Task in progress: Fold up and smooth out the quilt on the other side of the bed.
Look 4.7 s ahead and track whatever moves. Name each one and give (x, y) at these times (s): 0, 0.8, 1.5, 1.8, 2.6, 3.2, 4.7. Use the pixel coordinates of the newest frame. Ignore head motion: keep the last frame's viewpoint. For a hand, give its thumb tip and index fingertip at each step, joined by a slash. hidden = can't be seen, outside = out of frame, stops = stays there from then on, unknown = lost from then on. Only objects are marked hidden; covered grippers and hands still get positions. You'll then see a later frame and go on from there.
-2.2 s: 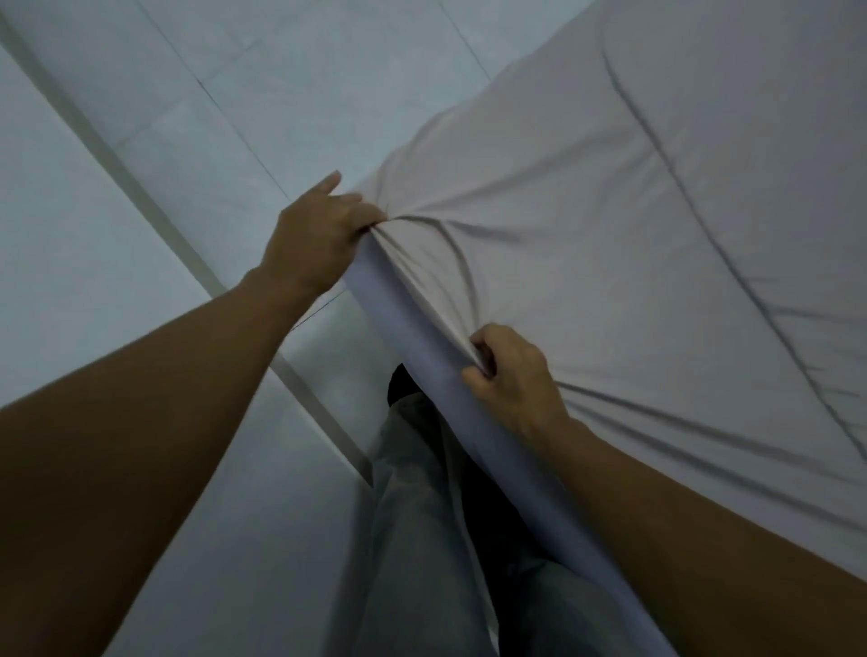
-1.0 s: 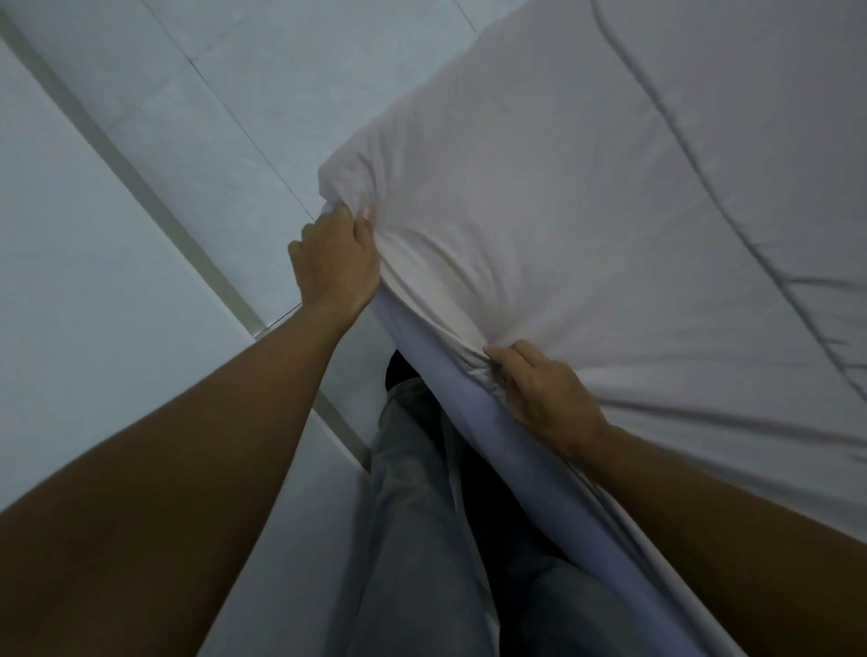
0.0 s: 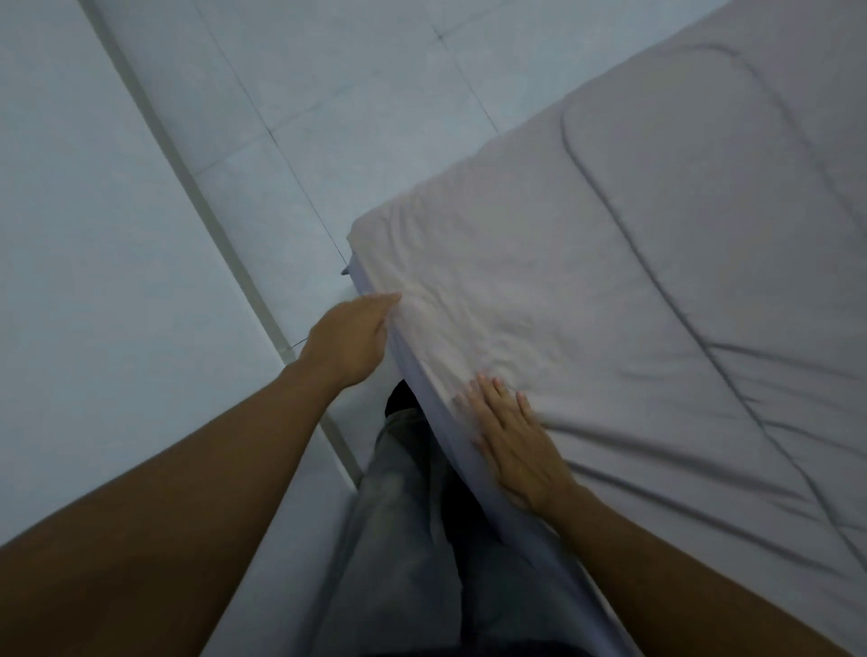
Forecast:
beige quilt: (664, 298) (812, 260) (812, 260) (812, 260) (812, 260) (812, 260) outside
left hand: (384, 320)/(393, 293) (320, 47)/(354, 60) outside outside outside outside outside
right hand: (484, 435)/(473, 388) (430, 134)/(471, 71) outside outside outside outside outside

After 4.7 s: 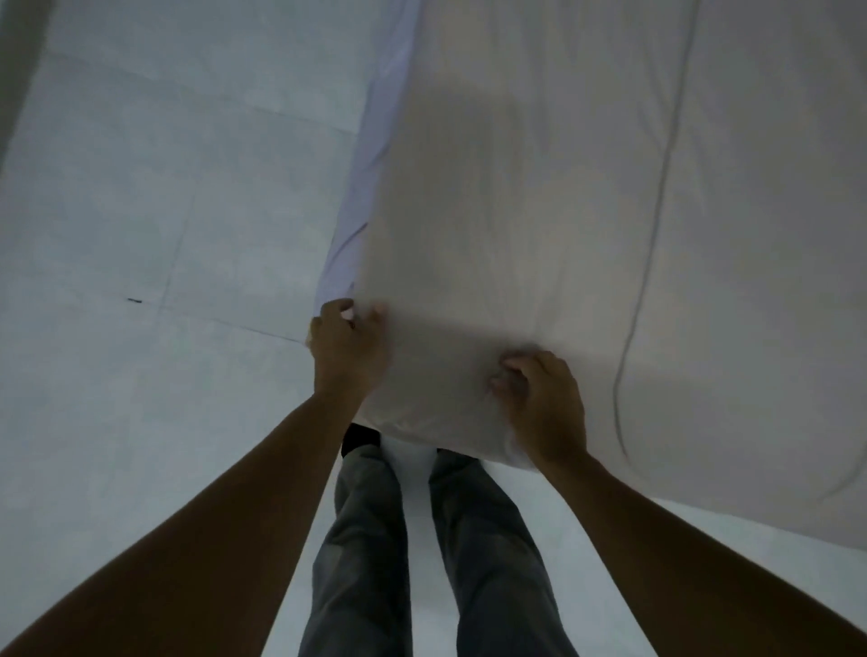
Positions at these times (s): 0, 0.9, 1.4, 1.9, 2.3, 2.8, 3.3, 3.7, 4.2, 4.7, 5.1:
beige quilt: (623, 217) (585, 255) (599, 257) (652, 221) outside stops
left hand: (376, 303)/(355, 306) (423, 327)/(428, 282) (432, 326)/(431, 280) (372, 316)/(381, 281) (334, 288)/(349, 260) outside outside outside outside outside outside
right hand: (499, 376)/(505, 368) (498, 355)/(526, 319) (490, 339)/(514, 297) (542, 397)/(562, 348) (478, 419)/(470, 361) (165, 155)/(167, 150) outside outside outside outside outside

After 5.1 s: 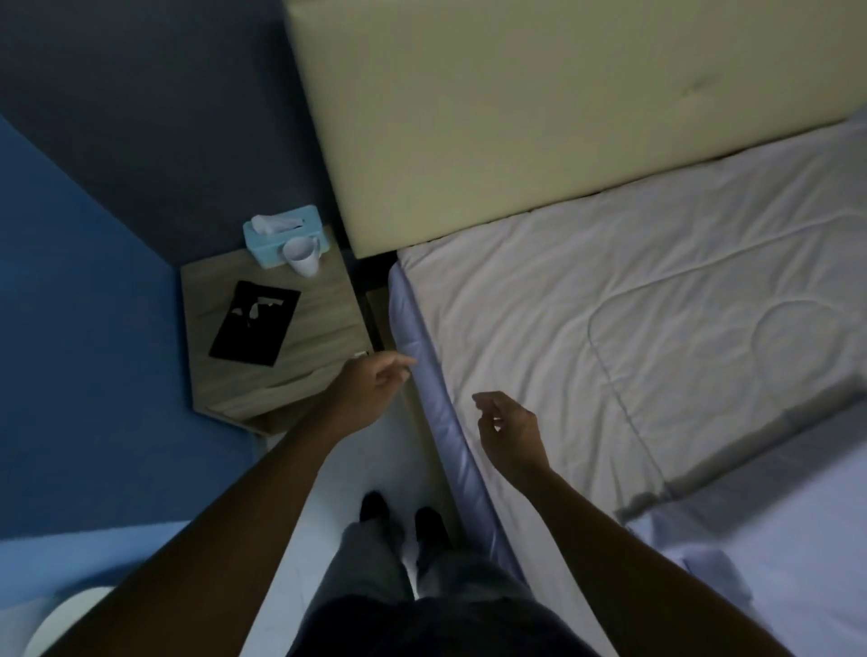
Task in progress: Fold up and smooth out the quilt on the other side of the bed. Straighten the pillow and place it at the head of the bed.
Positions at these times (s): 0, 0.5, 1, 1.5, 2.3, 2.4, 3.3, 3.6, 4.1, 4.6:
beige quilt: (664, 359) (664, 359) (575, 350) (557, 339) (555, 352) (558, 360) (556, 366) (552, 367) (577, 369) (693, 419)
left hand: (402, 375)/(414, 367) (412, 277)/(421, 276) (418, 276)/(417, 263) (393, 278)/(399, 270) (443, 275)/(446, 259) (447, 282)/(455, 265) (426, 286)/(418, 266) (405, 282)/(398, 289) (428, 324)/(424, 317) (515, 375)/(507, 373)
right hand: (492, 415)/(476, 399) (468, 331)/(460, 320) (424, 342)/(442, 325) (411, 334)/(415, 332) (445, 318)/(475, 299) (446, 315)/(472, 296) (426, 354)/(456, 332) (435, 356)/(435, 357) (460, 397)/(462, 394) (581, 471)/(578, 458)

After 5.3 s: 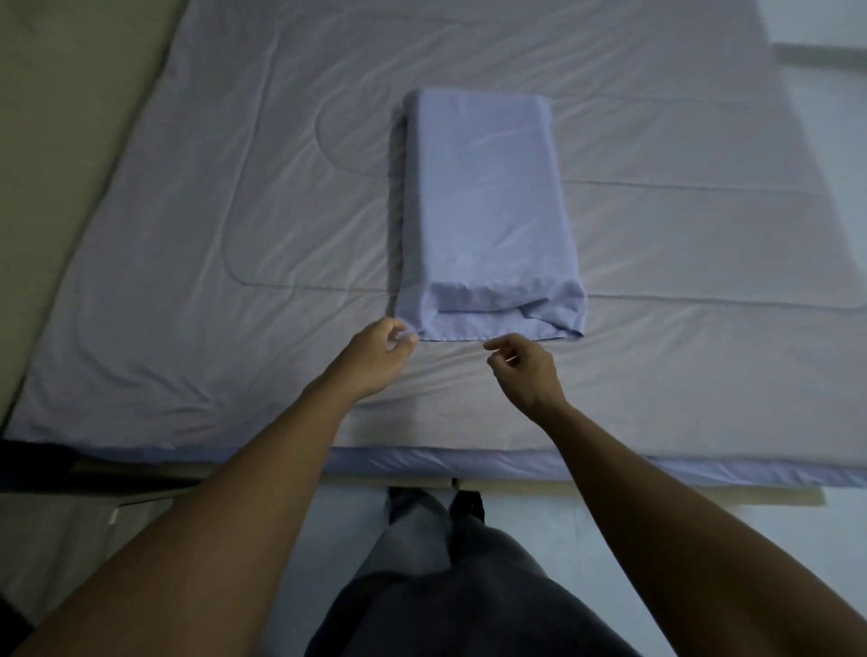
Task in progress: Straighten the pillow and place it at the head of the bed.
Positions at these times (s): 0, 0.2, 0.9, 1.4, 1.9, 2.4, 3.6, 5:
lavender pillow: (488, 214) (488, 214) (488, 204) (488, 218) (485, 246) (481, 249) (479, 270) (479, 260)
left hand: (414, 332)/(406, 327) (437, 318)/(429, 313) (446, 261)/(415, 253) (455, 262)/(428, 261) (442, 319)/(410, 312) (462, 309)/(460, 283) (458, 191)/(447, 169) (415, 218)/(388, 223)
right hand: (498, 358)/(487, 352) (516, 342)/(503, 333) (545, 274)/(564, 263) (545, 261)/(555, 272) (549, 317)/(563, 324) (494, 314)/(498, 286) (512, 214)/(527, 192) (559, 242)/(571, 241)

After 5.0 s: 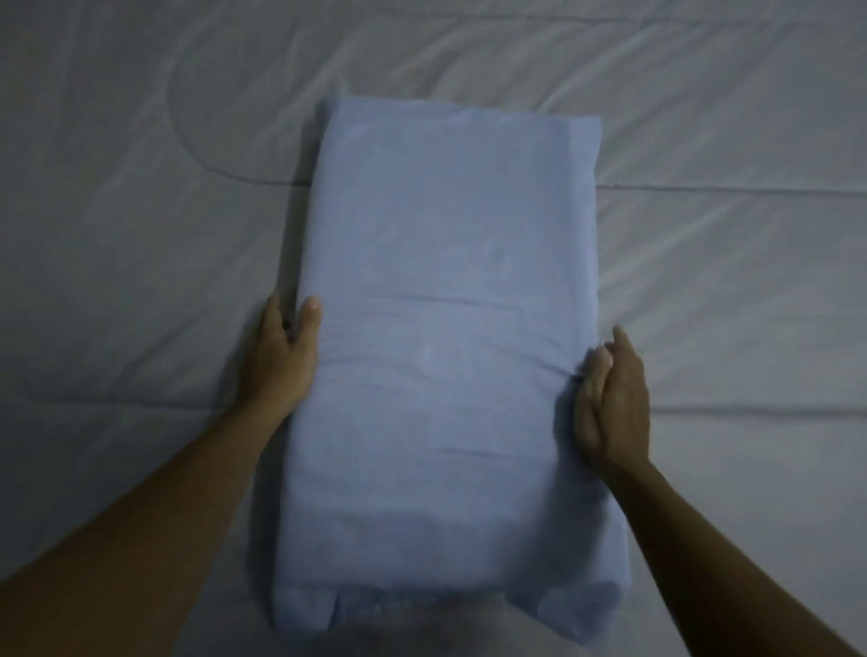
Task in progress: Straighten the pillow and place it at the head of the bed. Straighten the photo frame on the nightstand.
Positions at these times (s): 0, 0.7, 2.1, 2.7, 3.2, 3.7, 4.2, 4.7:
lavender pillow: (450, 352) (417, 414) outside outside outside stops
left hand: (315, 300)/(277, 294) (224, 564)/(227, 497) outside outside outside unknown
right hand: (601, 349)/(621, 332) (554, 493)/(569, 452) outside outside outside outside outside outside

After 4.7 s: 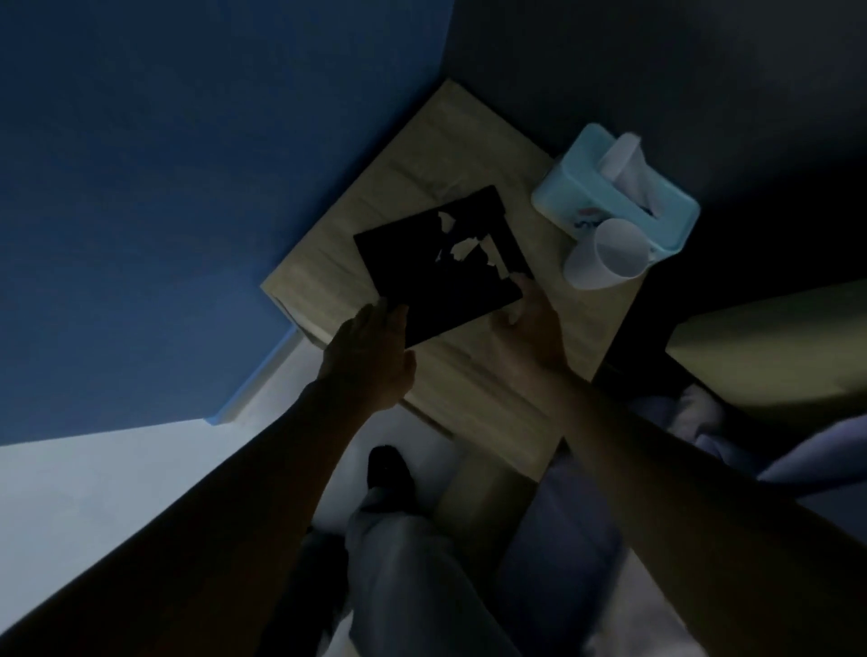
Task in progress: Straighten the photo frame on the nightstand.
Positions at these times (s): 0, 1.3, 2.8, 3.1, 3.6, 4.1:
black-backed photo frame: (444, 264) (465, 289) (485, 282) (496, 264) (502, 233) (500, 208)
left hand: (416, 347)/(402, 292) (440, 323)/(408, 284) (462, 312)/(439, 327) (468, 292)/(451, 318) (533, 282)/(502, 291) (427, 271)/(393, 211)
right hand: (500, 310)/(517, 271) (513, 369)/(522, 356) (547, 336)/(565, 309) (534, 371)/(563, 328) (525, 336)/(535, 306) (531, 296)/(531, 296)

